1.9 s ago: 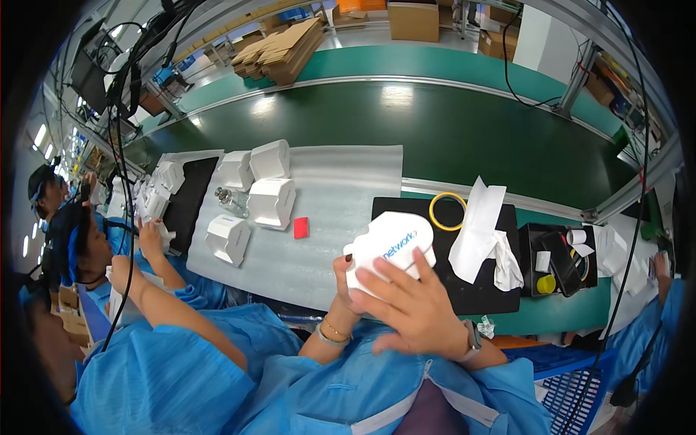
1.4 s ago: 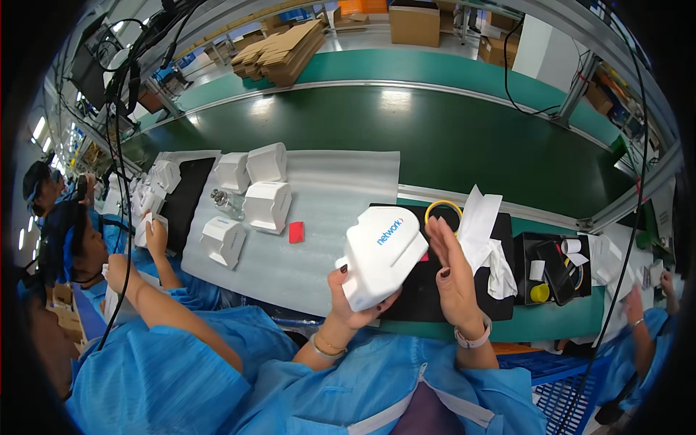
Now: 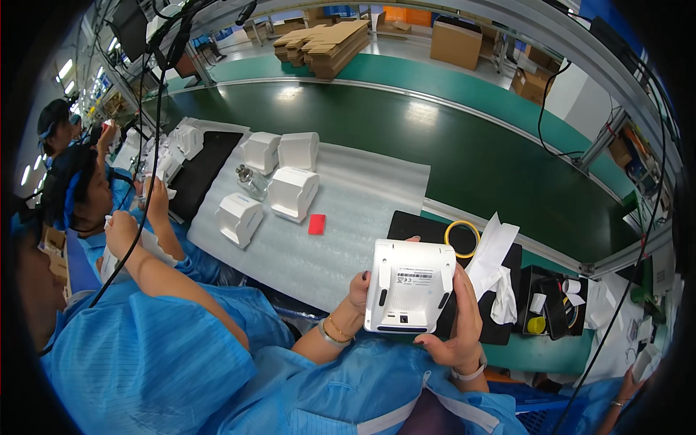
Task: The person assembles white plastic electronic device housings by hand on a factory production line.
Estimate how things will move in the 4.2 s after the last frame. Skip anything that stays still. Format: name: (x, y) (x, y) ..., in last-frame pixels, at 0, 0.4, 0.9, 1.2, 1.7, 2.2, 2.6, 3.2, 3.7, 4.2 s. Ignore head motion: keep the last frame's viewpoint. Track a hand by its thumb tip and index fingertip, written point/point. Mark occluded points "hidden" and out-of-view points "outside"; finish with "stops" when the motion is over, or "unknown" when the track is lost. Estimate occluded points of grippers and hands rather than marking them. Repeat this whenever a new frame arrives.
white printer housing with blue logo: (409, 286) (414, 284) (416, 286) (414, 280) (436, 269) (456, 294) (462, 304) (463, 315) (471, 324) (468, 321)
left hand: (362, 272)/(414, 237) (372, 262)/(421, 252) (368, 262)/(415, 248) (381, 229)/(424, 236) (414, 273)/(418, 248) (418, 316)/(443, 258) (416, 340)/(439, 264) (450, 369)/(460, 264) (447, 390)/(474, 311) (448, 389)/(474, 304)
right hand: (409, 339)/(455, 271) (415, 346)/(458, 271) (411, 347)/(462, 274) (407, 339)/(457, 280) (426, 305)/(443, 289) (480, 278)/(475, 265) (498, 281)/(482, 272) (467, 286)/(439, 278) (485, 295)/(443, 278) (483, 291)/(442, 274)

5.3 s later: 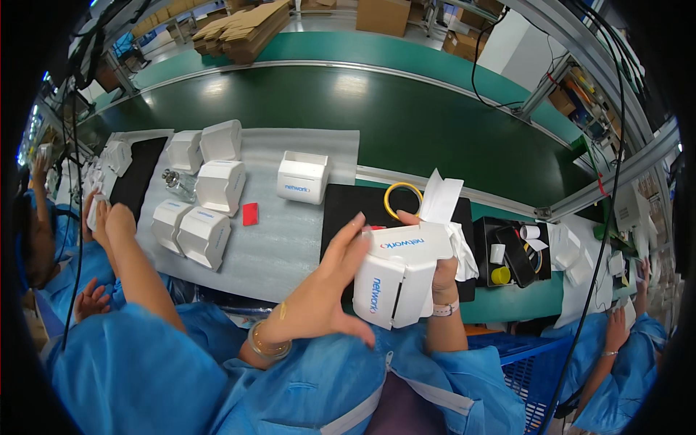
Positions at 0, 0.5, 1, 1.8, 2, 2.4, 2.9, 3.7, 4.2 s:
white printer housing with blue logo: (400, 274) (385, 248) (571, 271) hidden hidden hidden hidden hidden hidden
white printer housing with blue logo: (302, 177) (302, 177) (302, 177) (293, 187) (311, 180) (303, 172) (351, 236) (377, 248) (373, 268)
left hand: (374, 346)/(372, 234) (355, 275)/(360, 237) (384, 230)/(390, 215) (284, 188)/(272, 179) (312, 193)/(292, 169) (308, 187)/(280, 158) (310, 213)/(341, 190) (287, 257)/(321, 210) (345, 306)/(334, 231)
right hand: (436, 237)/(402, 215) (416, 232)/(416, 212) (582, 287)/(575, 282) (580, 289)/(581, 288) (591, 292)/(585, 294) (607, 268)/(611, 267) (428, 225)/(391, 227) (394, 256)/(380, 225) (371, 275)/(379, 222)

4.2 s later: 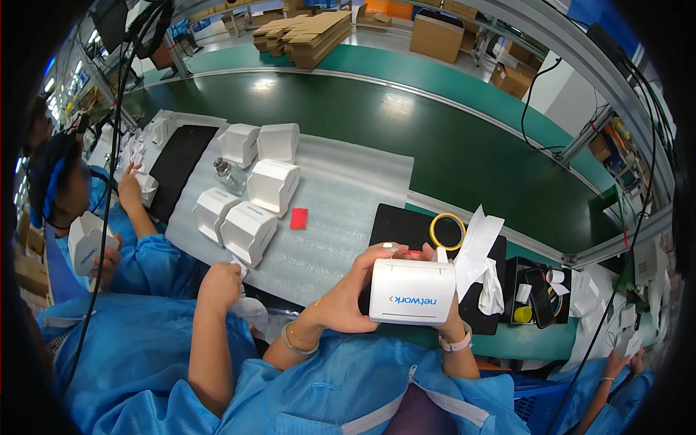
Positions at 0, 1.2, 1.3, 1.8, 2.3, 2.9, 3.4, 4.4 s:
white printer housing with blue logo: (412, 289) (408, 268) (400, 272) (390, 301) (400, 288) (428, 268) (421, 250) (406, 265)
left hand: (384, 321)/(392, 249) (405, 304)/(400, 231) (398, 303)/(392, 232) (342, 291)/(409, 241) (376, 273)/(411, 259) (396, 236)/(417, 227) (409, 254)/(389, 215) (357, 255)/(414, 237)
right hand: (410, 295)/(425, 247) (394, 279)/(409, 238) (413, 258)/(421, 227) (474, 261)/(464, 227) (437, 243)/(444, 206) (462, 256)/(455, 219) (435, 268)/(467, 237) (411, 312)/(464, 245)

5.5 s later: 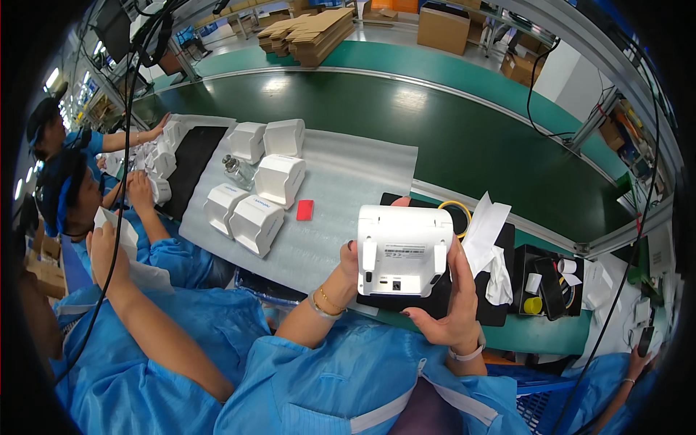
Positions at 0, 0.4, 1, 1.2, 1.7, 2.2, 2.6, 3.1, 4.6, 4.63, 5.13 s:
white printer housing with blue logo: (403, 250) (417, 238) (447, 272) (447, 276) (460, 281) (456, 284) (460, 288) (431, 250) (609, 335) (609, 333) hidden
left hand: (352, 217)/(398, 195) (373, 227)/(412, 219) (411, 295)/(428, 234) (409, 299)/(422, 241) (420, 330)/(438, 229) (428, 340)/(438, 222) (415, 346)/(444, 238) (412, 283)/(358, 197) (403, 199)/(409, 190) (398, 198)/(404, 189) (292, 199)/(285, 190)
right hand: (405, 311)/(455, 244) (399, 298)/(424, 267) (475, 255)/(465, 244) (469, 261)/(463, 249) (480, 259)/(463, 242) (461, 257)/(440, 243) (476, 270)/(452, 257) (459, 227)/(444, 212) (608, 343)/(601, 341) (607, 340)/(600, 338) (601, 306)/(606, 300)

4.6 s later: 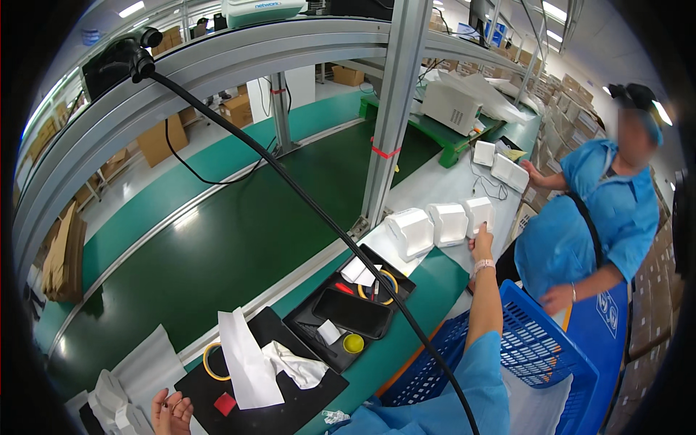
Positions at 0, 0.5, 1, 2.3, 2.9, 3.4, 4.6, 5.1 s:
left hand: (163, 407)/(166, 389) outside outside outside outside outside outside/(177, 430) outside/(174, 431)
right hand: (484, 220)/(475, 228) (447, 207)/(444, 199) unknown

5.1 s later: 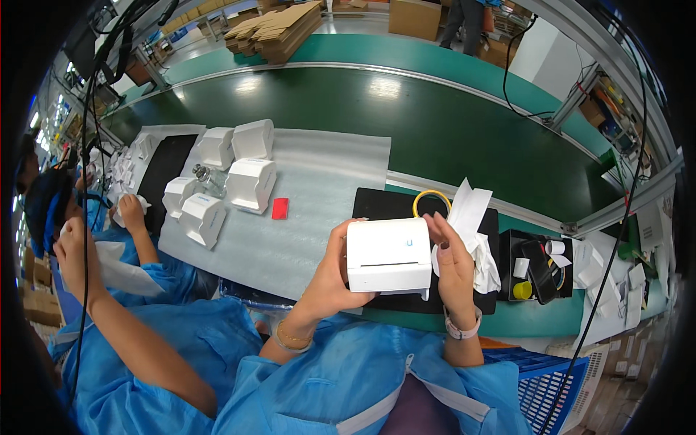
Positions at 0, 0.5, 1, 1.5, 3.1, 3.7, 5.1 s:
white printer housing with blue logo: (388, 257) (405, 254) (384, 275) (385, 270) (436, 271) (442, 268) (420, 261)
left hand: (376, 290)/(363, 219) (381, 277)/(376, 218) (333, 254)/(388, 230) (326, 246)/(379, 229) (394, 310)/(406, 239) (413, 341)/(416, 201) (392, 301)/(374, 224)
right hand: (440, 242)/(439, 214) (430, 246)/(429, 229) (431, 296)/(439, 229) (442, 304)/(431, 231) (465, 254)/(452, 239) (461, 253)/(437, 235) (445, 246)/(446, 213)

